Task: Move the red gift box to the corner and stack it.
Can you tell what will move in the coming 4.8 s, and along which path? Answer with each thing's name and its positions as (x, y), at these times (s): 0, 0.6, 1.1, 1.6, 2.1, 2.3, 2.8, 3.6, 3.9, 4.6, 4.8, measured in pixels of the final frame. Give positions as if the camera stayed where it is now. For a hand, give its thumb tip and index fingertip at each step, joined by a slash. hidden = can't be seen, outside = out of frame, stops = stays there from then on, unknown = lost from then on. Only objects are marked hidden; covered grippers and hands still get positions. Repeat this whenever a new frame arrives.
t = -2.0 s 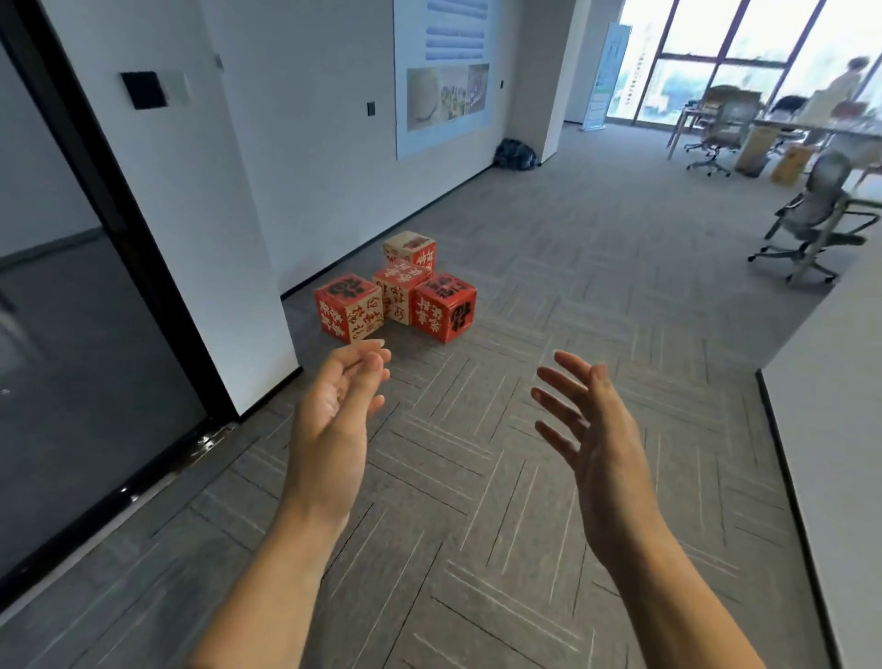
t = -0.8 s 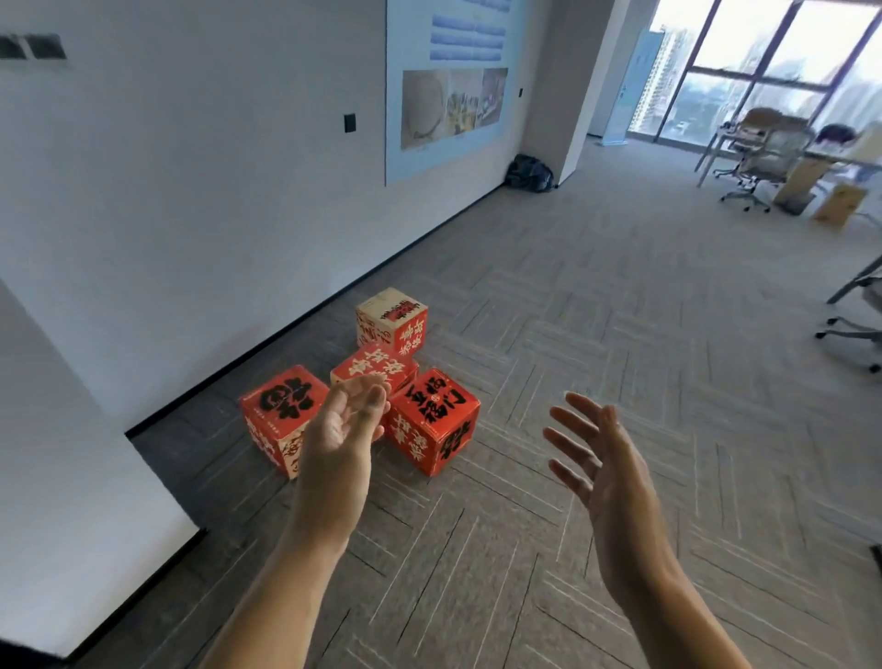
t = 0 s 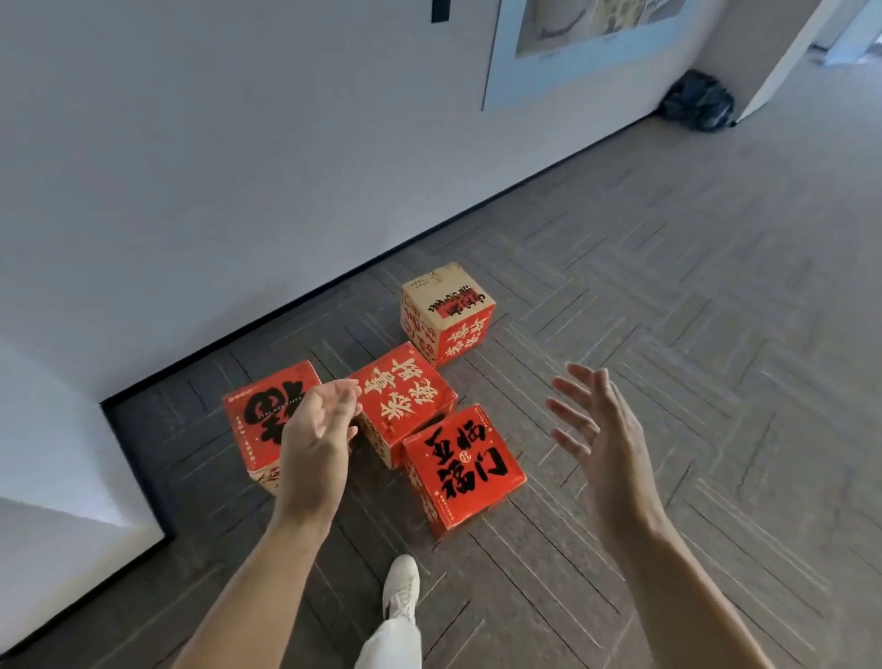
red gift box with four black characters: (462, 469) (462, 469) (463, 477) (475, 480) (457, 431) (425, 393) outside hidden hidden hidden hidden
left hand: (347, 389)/(358, 385) (415, 334)/(415, 341) (424, 437)/(414, 444) (428, 464)/(421, 468) (417, 401)/(398, 419) (415, 379)/(407, 390) unknown
right hand: (599, 379)/(565, 363) (543, 283)/(529, 297) (490, 399)/(490, 401) (481, 428)/(487, 431) (490, 342)/(490, 347) (494, 295)/(484, 300) (535, 648)/(432, 636) unknown

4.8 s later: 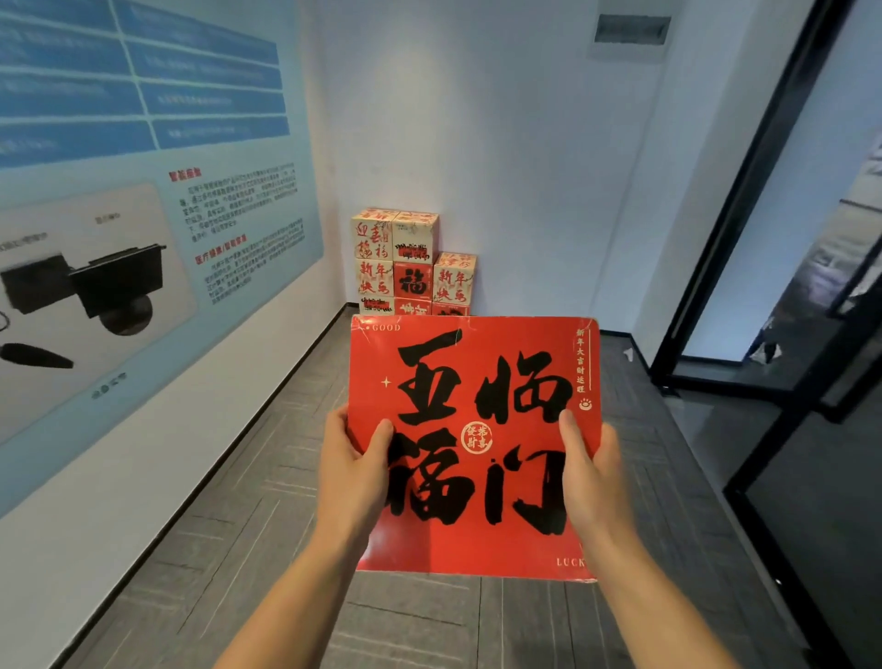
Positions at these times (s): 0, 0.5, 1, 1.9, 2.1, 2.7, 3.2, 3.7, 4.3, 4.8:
red gift box with four black characters: (474, 444) (471, 319) (473, 250) (470, 207) (470, 194) (463, 181) (466, 179) (469, 185) (460, 199) (459, 217)
left hand: (387, 421)/(375, 408) (423, 306)/(415, 299) (441, 240)/(434, 235) (449, 205)/(444, 200) (448, 192)/(443, 187) (447, 180)/(440, 171) (450, 183)/(446, 176) (454, 195)/(449, 185) (444, 200)/(443, 203) (442, 222)/(441, 224)
right hand: (567, 401)/(578, 402) (522, 298)/(531, 307) (507, 236)/(513, 244) (496, 194)/(497, 198) (493, 182)/(494, 187) (483, 169)/(484, 179) (484, 161)/(485, 179) (488, 175)/(484, 182) (478, 206)/(479, 207) (477, 225)/(478, 227)

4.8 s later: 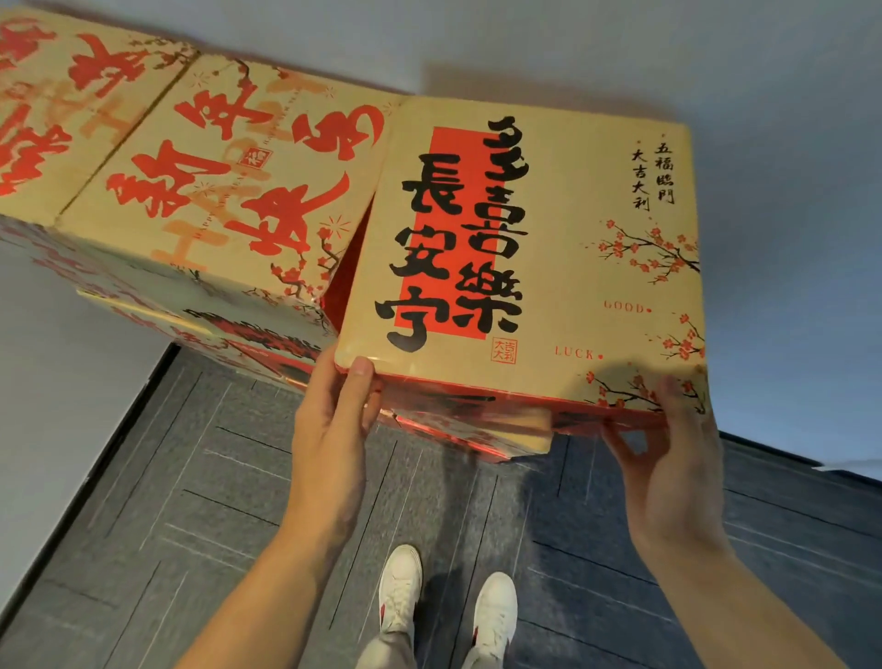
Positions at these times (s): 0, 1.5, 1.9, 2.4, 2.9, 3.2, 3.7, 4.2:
red gift box with four black characters: (526, 269) (505, 284) (502, 273) (504, 268) (499, 267) (499, 266) (505, 288) (505, 288)
left hand: (368, 353)/(371, 326) (337, 329)/(328, 337) (344, 307)/(333, 321) (371, 303)/(341, 312) (363, 305)/(361, 311) (364, 312)/(369, 317) (362, 274)/(337, 248) unknown
right hand: (663, 376)/(663, 350) (674, 403)/(618, 356) (627, 382)/(584, 360) (650, 374)/(591, 352) (637, 377)/(589, 360) (650, 382)/(593, 357) (717, 353)/(715, 311) unknown

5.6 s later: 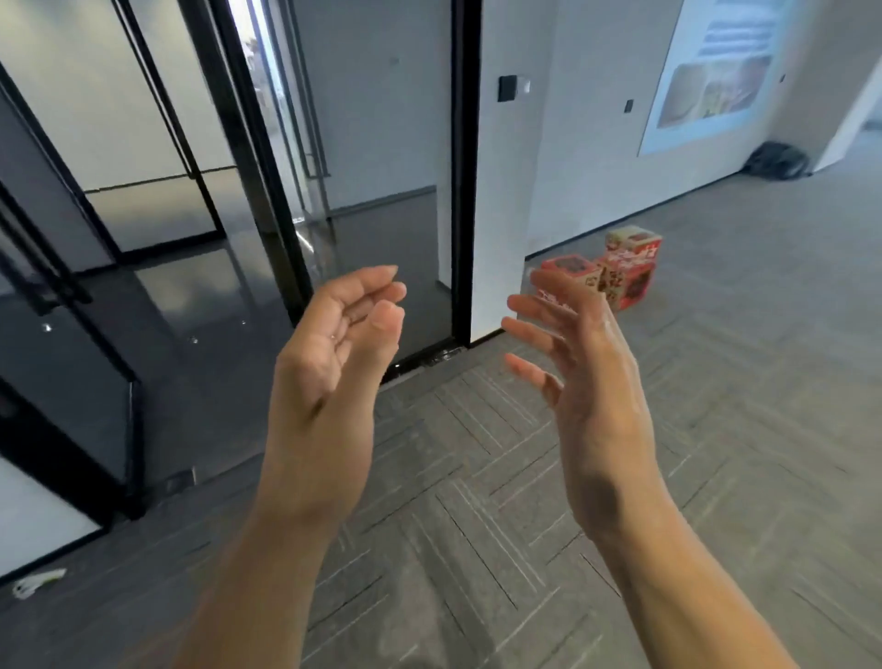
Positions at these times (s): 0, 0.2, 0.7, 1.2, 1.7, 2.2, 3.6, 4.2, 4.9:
red gift box with four gold characters: (627, 279) (627, 279) (627, 279) (627, 279) (627, 279) (627, 279) (627, 279) (627, 279) (643, 245)
left hand: (380, 310)/(395, 273) (573, 257)/(564, 239) (662, 170)/(663, 171) (685, 132)/(681, 134) (664, 122)/(659, 126) (661, 117)/(658, 121) (619, 160)/(613, 167) (645, 255)/(642, 262) (656, 229)/(652, 232)
right hand: (586, 298)/(527, 276) (753, 272)/(688, 263) (777, 171)/(747, 182) (760, 143)/(741, 146) (731, 123)/(717, 130) (718, 113)/(709, 121) (622, 145)/(614, 152) (614, 238)/(606, 245) (635, 217)/(633, 220)

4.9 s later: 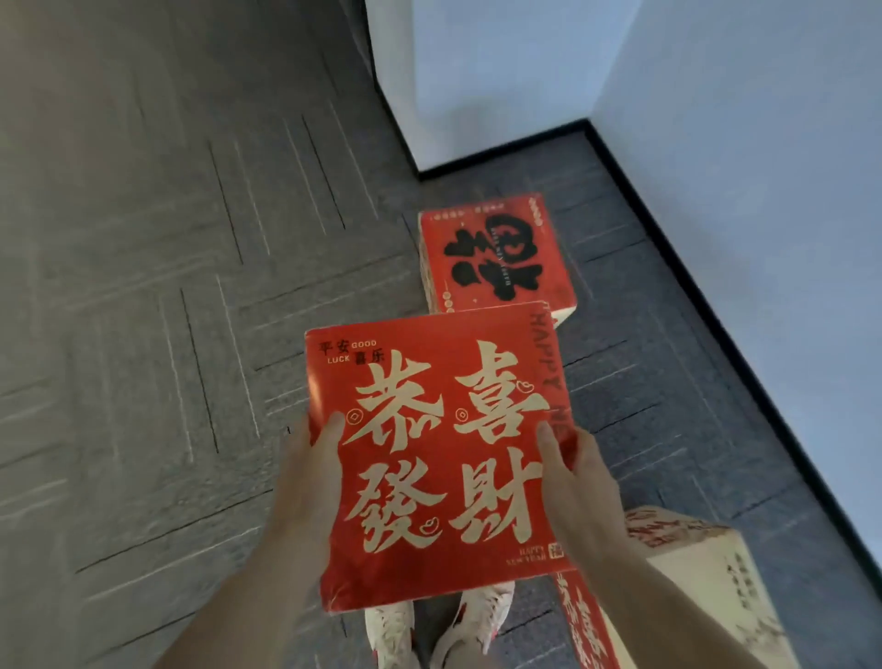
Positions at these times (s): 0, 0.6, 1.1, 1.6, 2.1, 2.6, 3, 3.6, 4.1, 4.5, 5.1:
red gift box with four gold characters: (441, 455) hidden hidden hidden hidden hidden hidden hidden hidden hidden outside

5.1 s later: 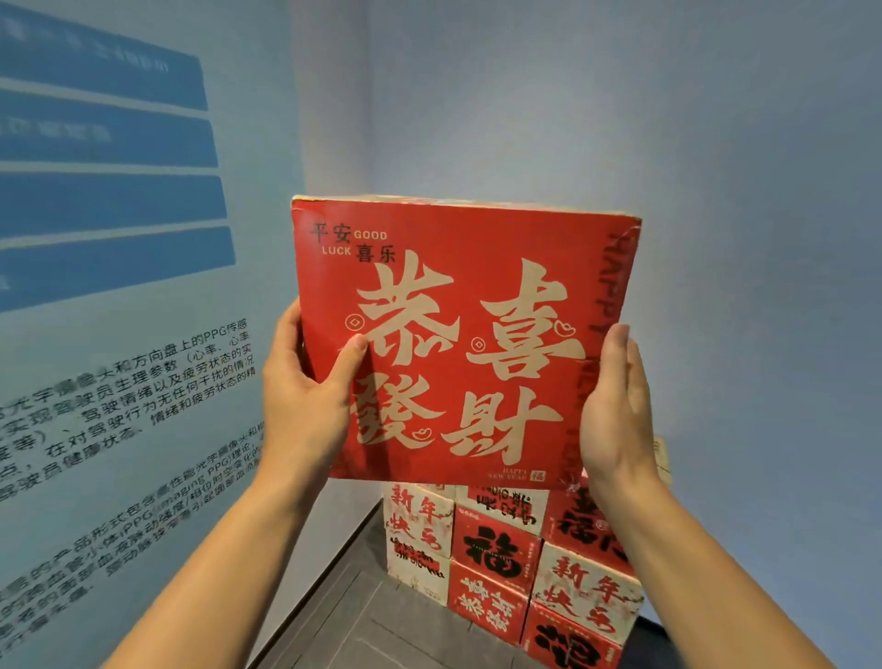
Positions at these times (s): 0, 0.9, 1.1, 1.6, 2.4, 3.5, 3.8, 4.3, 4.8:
red gift box with four gold characters: (462, 343) (433, 274) (427, 289) (426, 331) (427, 339) stops
left hand: (359, 334)/(325, 293) (394, 285)/(378, 272) (392, 305)/(374, 287) (393, 351)/(383, 339) (375, 332)/(392, 339) (385, 325)/(398, 334) (385, 326)/(398, 334) (398, 307)/(395, 310) (454, 263)/(455, 264)
right hand: (624, 328)/(586, 330) (495, 244)/(480, 256) (481, 267)/(469, 279) (471, 332)/(464, 336) (479, 353)/(463, 352) (471, 354)/(455, 354) (468, 356)/(452, 355) (468, 323)/(472, 337) (496, 272)/(506, 273)

